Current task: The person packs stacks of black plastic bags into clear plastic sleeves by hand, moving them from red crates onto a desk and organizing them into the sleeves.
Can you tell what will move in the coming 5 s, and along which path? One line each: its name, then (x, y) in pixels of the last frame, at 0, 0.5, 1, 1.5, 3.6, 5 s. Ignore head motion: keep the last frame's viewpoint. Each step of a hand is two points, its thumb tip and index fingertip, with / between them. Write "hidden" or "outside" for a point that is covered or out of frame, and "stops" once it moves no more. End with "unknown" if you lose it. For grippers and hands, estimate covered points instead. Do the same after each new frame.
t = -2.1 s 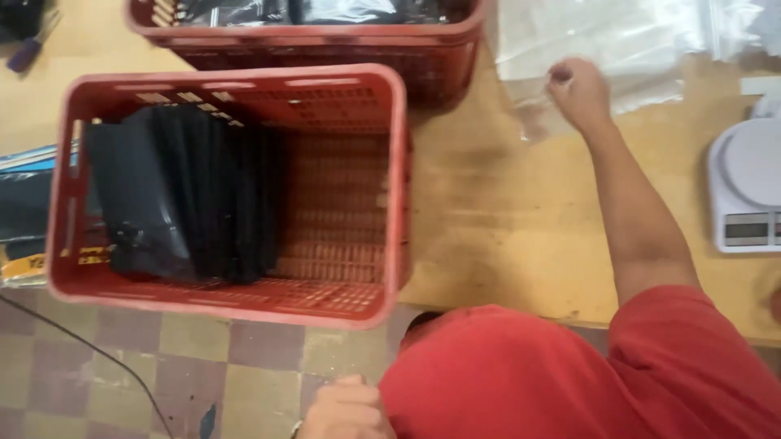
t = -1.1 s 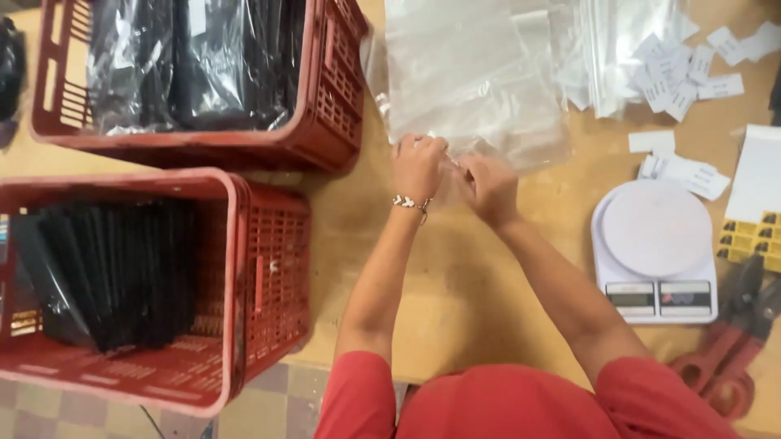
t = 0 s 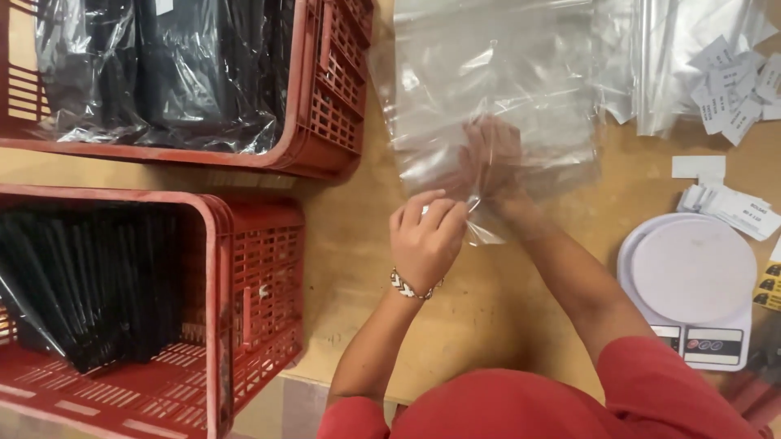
clear plastic sleeve: (494, 146) (503, 169) (514, 190) (533, 249) (485, 271) (437, 278)
left hand: (444, 206)/(462, 214) (491, 251)/(492, 261) (471, 267)/(472, 277) (461, 307)/(463, 306) (444, 280)/(453, 289) (434, 343)/(435, 341)
right hand: (459, 151)/(461, 142) (458, 121)/(477, 75) (470, 88)/(497, 56) (519, 155)/(516, 157) (520, 95)/(524, 75) outside

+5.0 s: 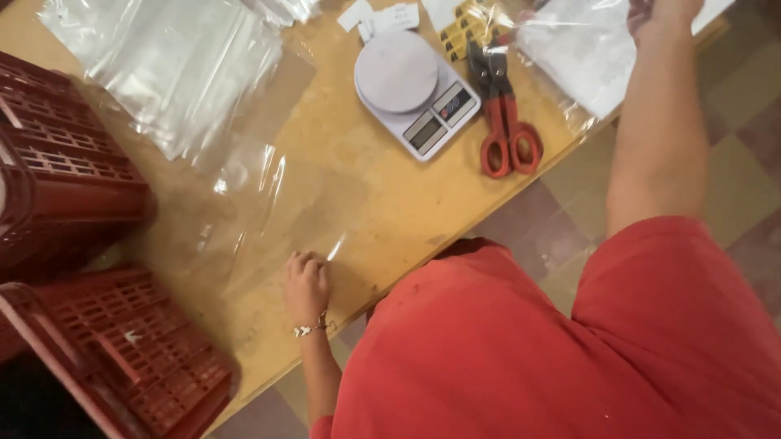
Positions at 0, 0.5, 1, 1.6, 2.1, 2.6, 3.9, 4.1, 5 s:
clear plastic sleeve: (269, 213) (268, 216) (251, 231) stops
left hand: (321, 265)/(320, 263) (328, 256)/(320, 257) (324, 278)/(310, 277) outside outside outside outside outside outside

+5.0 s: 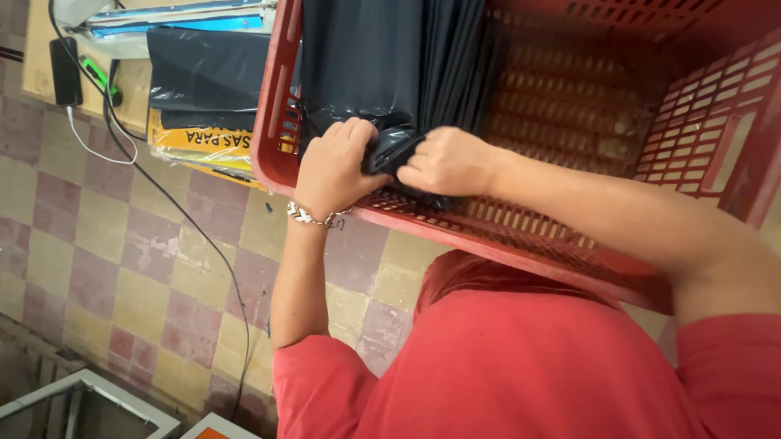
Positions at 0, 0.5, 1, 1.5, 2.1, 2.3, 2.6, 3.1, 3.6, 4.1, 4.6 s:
stack of black plastic bags: (372, 79) (378, 77) (381, 71) (379, 69) (389, 46) (400, 41) (398, 54) (691, 182) outside outside outside
left hand: (390, 182)/(372, 139) (403, 171)/(373, 130) (396, 169)/(371, 127) (390, 158)/(362, 116) (379, 138)/(346, 79) (373, 120)/(344, 69) (408, 150)/(369, 97) outside outside outside outside
right hand: (402, 176)/(424, 176) (416, 194)/(428, 194) (422, 191)/(427, 185) (414, 173)/(422, 177) (377, 158)/(397, 158) (405, 154)/(408, 158) (432, 95)/(412, 98) (699, 216)/(668, 180) outside outside outside

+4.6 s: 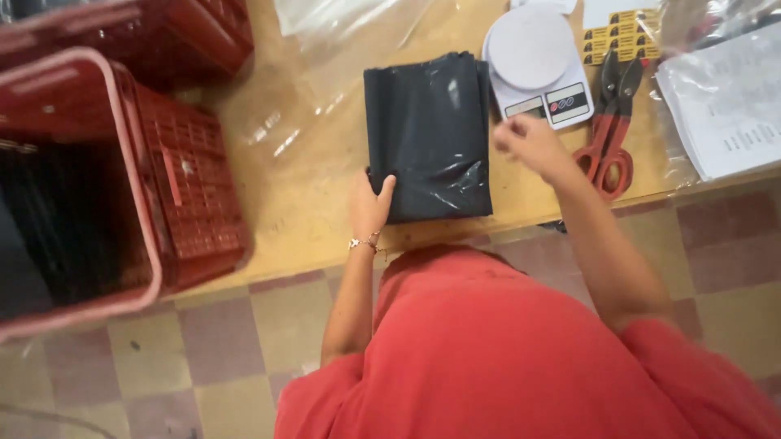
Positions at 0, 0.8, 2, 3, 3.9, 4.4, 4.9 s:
stack of black plastic bags: (430, 137) (434, 134) (428, 155) (442, 149) (445, 138) stops
left hand: (391, 175)/(371, 171) (381, 202)/(374, 208) (374, 191)/(369, 188) (417, 202)/(425, 198) (407, 207)/(414, 203) (413, 205)/(421, 197) (409, 202)/(421, 193)
right hand: (497, 127)/(497, 129) (475, 175)/(478, 186) (480, 185)/(492, 153) (481, 188)/(493, 201) (483, 184)/(504, 199) (484, 183)/(492, 193) (484, 186)/(497, 184)

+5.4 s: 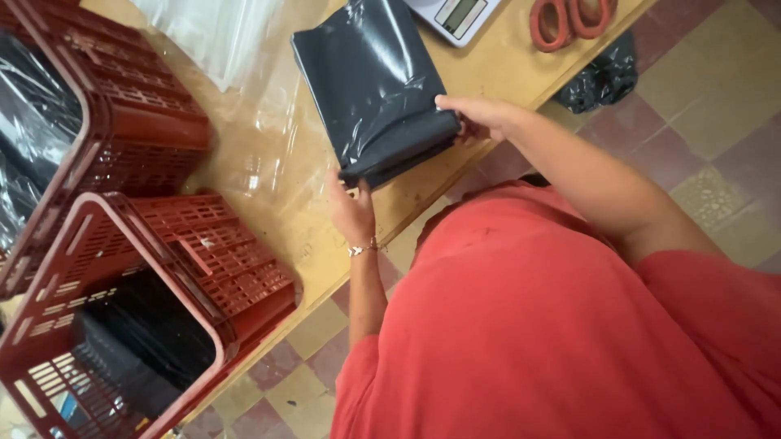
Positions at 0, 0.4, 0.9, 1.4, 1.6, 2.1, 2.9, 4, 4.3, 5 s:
clear plastic sleeve: (275, 146) (275, 146) (275, 146) (275, 146) (275, 146) (289, 145) (263, 149) (293, 99) (300, 105) (284, 109)
stack of black plastic bags: (372, 91) (377, 87) (372, 80) (376, 89) (388, 105) (413, 122) (401, 132) stops
left hand: (360, 181)/(332, 169) (310, 159)/(343, 162) (351, 143)/(333, 143) (307, 88)/(313, 107) (313, 114)/(318, 131) (344, 177)/(335, 174) (225, 174)/(217, 171) (294, 135)/(293, 135) (324, 140)/(303, 138) (313, 136)/(313, 149)
right hand: (433, 100)/(447, 124) (406, 78)/(437, 86) (401, 102)/(425, 77) (352, 28)/(382, 41) (386, 45)/(397, 50) (399, 68)/(396, 55) (387, 72)/(376, 74) (307, 115)/(291, 89) (312, 114)/(315, 107) (307, 123)/(301, 107)

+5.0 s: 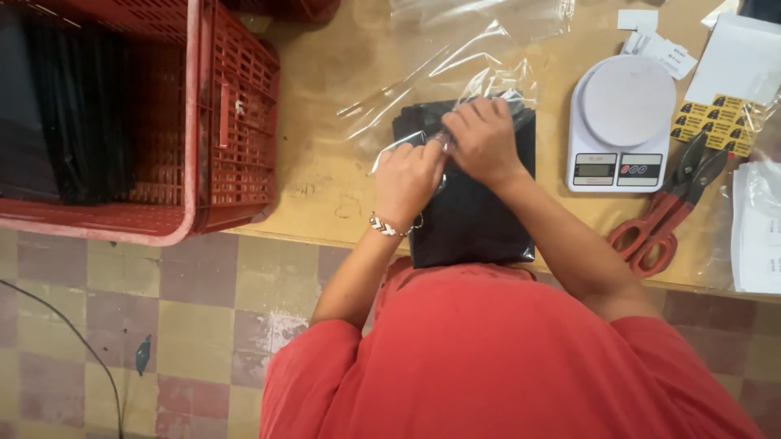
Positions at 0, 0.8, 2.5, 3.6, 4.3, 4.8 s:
clear plastic sleeve: (433, 98) (489, 88) hidden (447, 68) (457, 63) (457, 63)
left hand: (440, 153)/(429, 161) (385, 110)/(372, 120) outside (397, 119)/(395, 127) (396, 114)/(395, 127) (422, 120)/(394, 128)
right hand: (441, 134)/(452, 120) (575, 55)/(588, 51) outside (502, 113)/(504, 114) (529, 103)/(530, 111) (509, 118)/(524, 115)

